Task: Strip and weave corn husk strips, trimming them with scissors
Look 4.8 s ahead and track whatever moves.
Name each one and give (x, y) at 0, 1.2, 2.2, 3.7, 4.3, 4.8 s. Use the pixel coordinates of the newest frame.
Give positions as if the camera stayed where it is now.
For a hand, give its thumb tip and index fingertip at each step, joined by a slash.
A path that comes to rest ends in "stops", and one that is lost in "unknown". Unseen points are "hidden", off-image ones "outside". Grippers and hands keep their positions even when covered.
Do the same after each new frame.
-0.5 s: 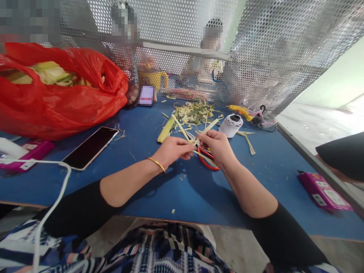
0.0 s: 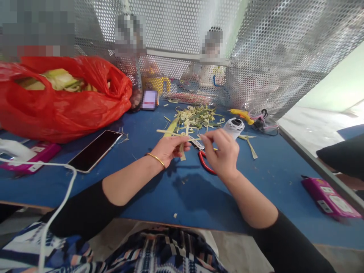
woven corn husk strips: (188, 140) (190, 138) (192, 145) (193, 140) (195, 115) (196, 120)
left hand: (193, 138)/(189, 141) (194, 141)/(192, 139) (198, 143)/(192, 150) (196, 130)/(197, 142) (202, 112)/(201, 119) (204, 121)/(198, 124)
right hand: (200, 136)/(201, 142) (197, 132)/(200, 138) (193, 137)/(195, 147) (207, 126)/(204, 142) (210, 108)/(206, 120) (207, 128)/(205, 133)

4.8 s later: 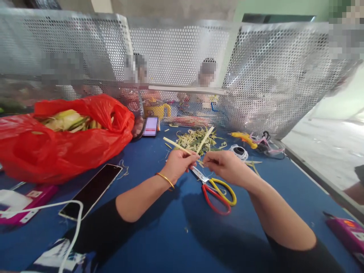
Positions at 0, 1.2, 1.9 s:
left hand: (203, 157)/(198, 161) (206, 157)/(202, 162) (202, 154)/(198, 152)
right hand: (207, 163)/(206, 170) (200, 148)/(203, 158) (195, 157)/(203, 167)

